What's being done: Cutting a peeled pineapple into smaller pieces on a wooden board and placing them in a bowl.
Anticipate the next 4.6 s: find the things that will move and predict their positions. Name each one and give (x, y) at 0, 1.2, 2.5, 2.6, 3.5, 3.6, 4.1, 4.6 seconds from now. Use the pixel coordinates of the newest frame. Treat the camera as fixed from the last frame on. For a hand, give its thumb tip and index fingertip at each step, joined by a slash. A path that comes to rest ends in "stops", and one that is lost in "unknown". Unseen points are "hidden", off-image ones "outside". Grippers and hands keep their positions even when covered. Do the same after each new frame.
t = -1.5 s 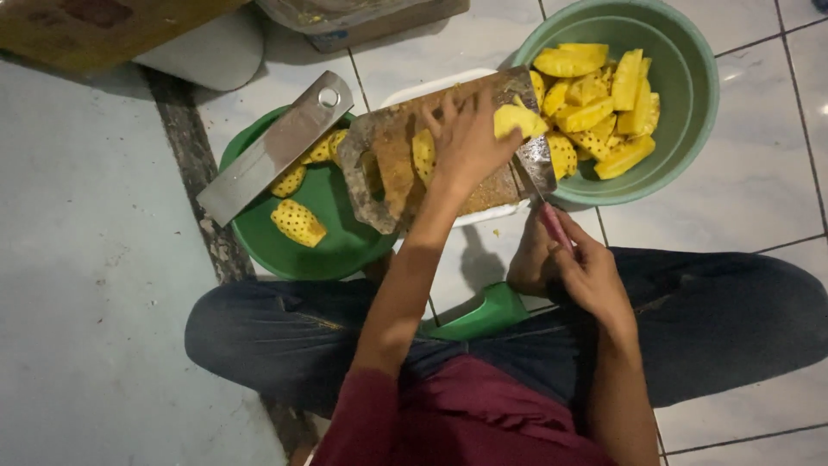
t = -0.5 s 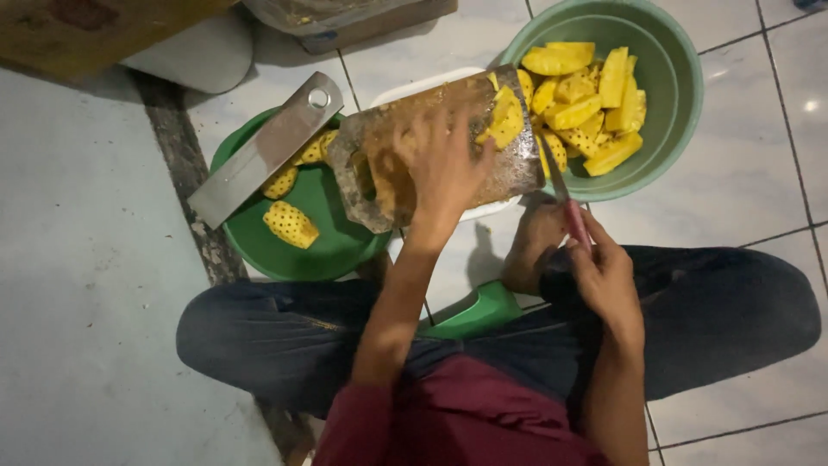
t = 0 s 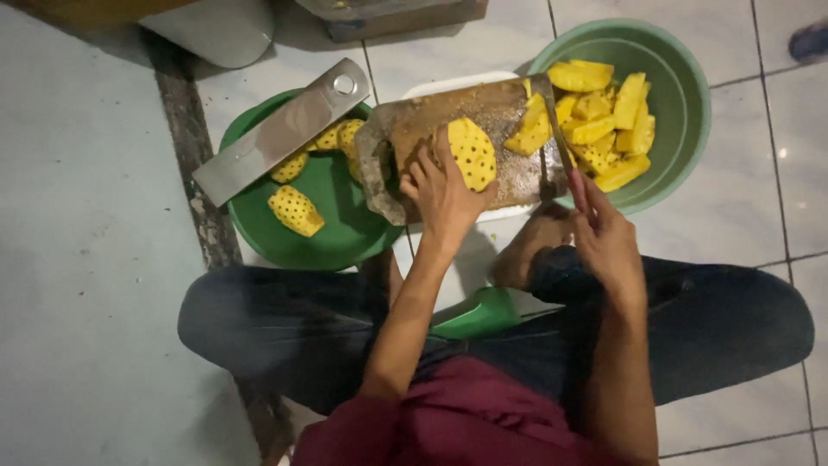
knife with pink handle: (568, 164) (488, 202) (487, 202) (483, 188) (480, 180) stops
large peeled pineapple: (470, 154) (453, 148) (463, 155) (463, 154) (467, 154) (468, 151) (466, 156) (462, 160)
left hand: (494, 184)/(441, 125) (459, 184)/(453, 141) (459, 179)/(466, 152) (459, 183)/(465, 151) (453, 188)/(463, 148) (452, 187)/(462, 147) (457, 196)/(471, 139) (455, 206)/(471, 145)
right hand: (570, 213)/(575, 176) (497, 261)/(494, 209) (491, 264)/(494, 211) (486, 243)/(486, 193) (483, 232)/(485, 183) (481, 227)/(483, 182) (480, 216)/(481, 193) (482, 210)/(480, 195)

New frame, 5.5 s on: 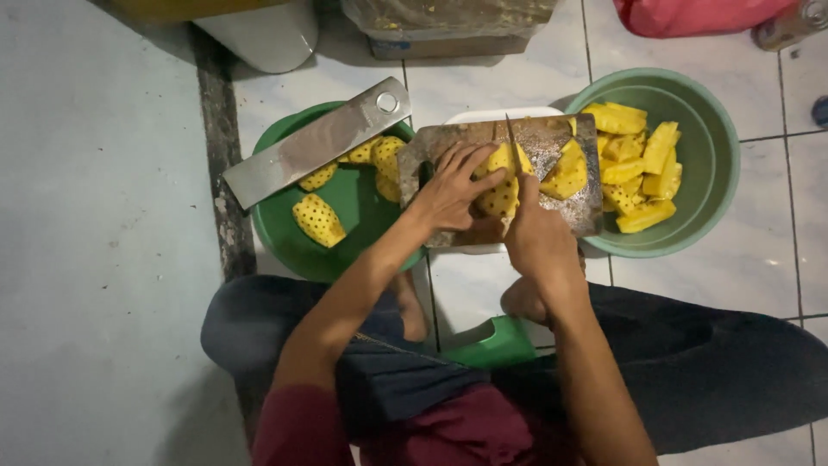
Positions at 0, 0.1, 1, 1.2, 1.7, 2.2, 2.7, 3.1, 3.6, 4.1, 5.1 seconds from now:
knife with pink handle: (520, 177) (521, 193) (519, 202) (519, 198) (517, 210) (510, 267) (528, 269) (517, 273) (511, 248) (516, 262) (519, 208)
right hand: (519, 218)/(525, 186) (515, 269)/(524, 205) (515, 237)/(519, 209) (514, 236)/(521, 202) (505, 243)/(517, 211) (502, 303)/(517, 271) (518, 315)/(537, 274) (513, 317)/(528, 278) (503, 284)/(520, 245) (509, 306)/(524, 264) (512, 256)/(524, 209)

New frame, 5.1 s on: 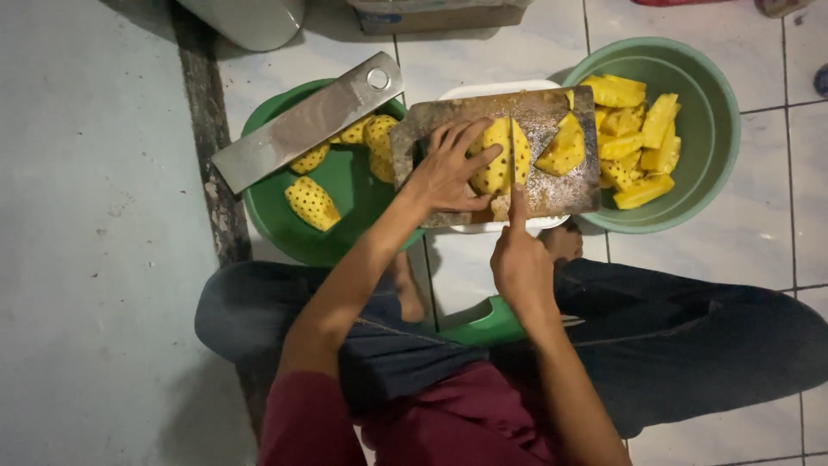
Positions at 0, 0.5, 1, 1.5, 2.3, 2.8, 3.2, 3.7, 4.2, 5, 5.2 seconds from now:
knife with pink handle: (515, 188) (521, 258) (519, 216) (515, 209) (519, 148) (513, 190) (503, 241) (516, 162) (512, 150) (513, 159) (511, 197)
right hand: (508, 236)/(520, 188) (514, 309)/(532, 265) (513, 256)/(522, 214) (507, 249)/(518, 207) (519, 178)/(515, 155) (508, 240)/(515, 192) (492, 288)/(504, 250) (517, 208)/(517, 167) (511, 185)/(511, 147) (506, 209)/(516, 159) (509, 250)/(516, 198)

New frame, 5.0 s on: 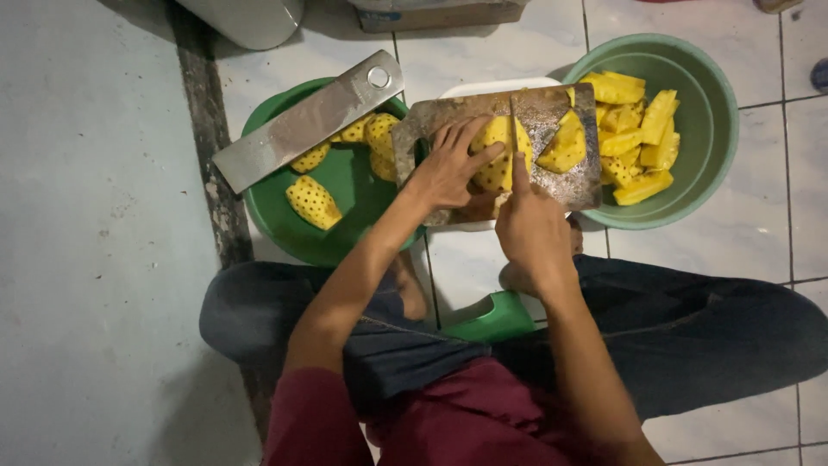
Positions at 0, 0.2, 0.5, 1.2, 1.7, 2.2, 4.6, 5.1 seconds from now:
knife with pink handle: (516, 155) (514, 193) (515, 236) (513, 229) (532, 224) (519, 218) (515, 177) (515, 177)
large peeled pineapple: (501, 154) (499, 154) (499, 154) (499, 168) (502, 180) (513, 178) stops
left hand: (491, 184)/(508, 143) (491, 193)/(504, 146) (495, 193)/(505, 144) (491, 203)/(499, 157) (496, 216)/(501, 168) (503, 217)/(522, 173) (492, 218)/(506, 162) (503, 216)/(516, 162)
right hand: (509, 205)/(519, 156) (512, 246)/(519, 195) (515, 289)/(522, 236) (509, 265)/(519, 224) (521, 249)/(532, 207) (507, 253)/(523, 209) unknown

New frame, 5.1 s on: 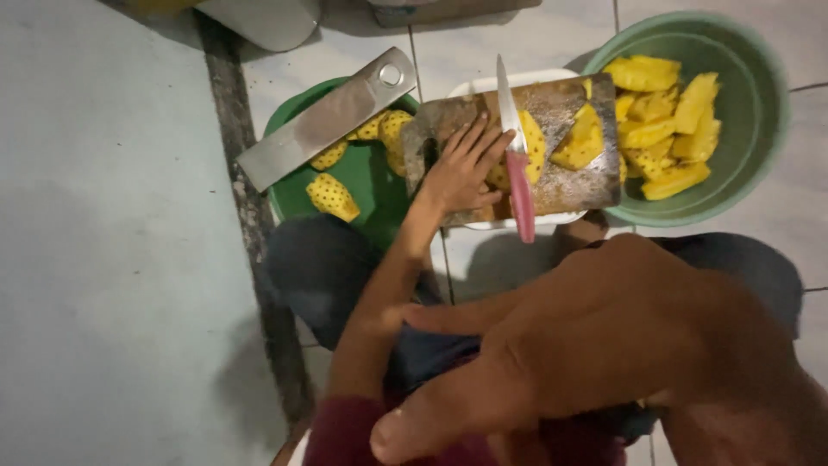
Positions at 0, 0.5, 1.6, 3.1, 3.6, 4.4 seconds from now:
knife with pink handle: (515, 150) (515, 150) (506, 159) (529, 195) (510, 159) (531, 253)
large peeled pineapple: (516, 150) (513, 142) (507, 148) (500, 154) stops

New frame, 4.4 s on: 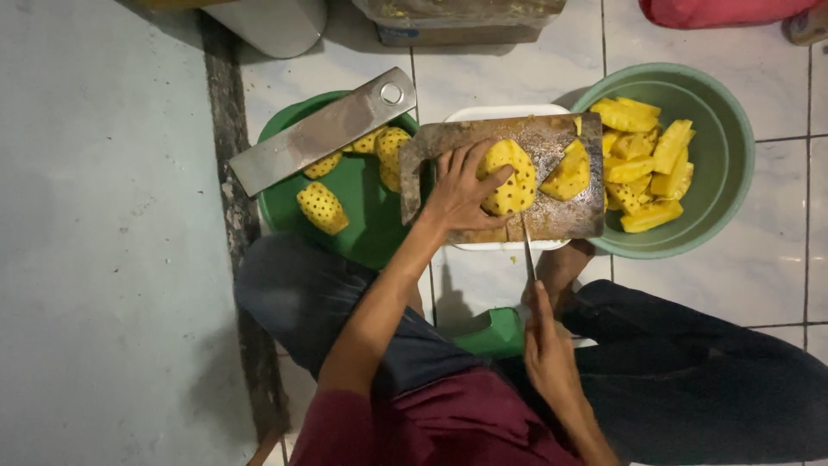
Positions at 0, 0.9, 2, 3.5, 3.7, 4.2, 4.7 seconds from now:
knife with pink handle: (532, 278) (531, 248) (525, 216) (531, 231) (527, 240) (542, 285) (535, 245)
right hand: (530, 330)/(542, 282) (531, 294)/(536, 250) (533, 269)/(530, 218) (537, 281)/(531, 223) (533, 300)/(532, 247) (541, 341)/(550, 290) (538, 302)/(540, 250)

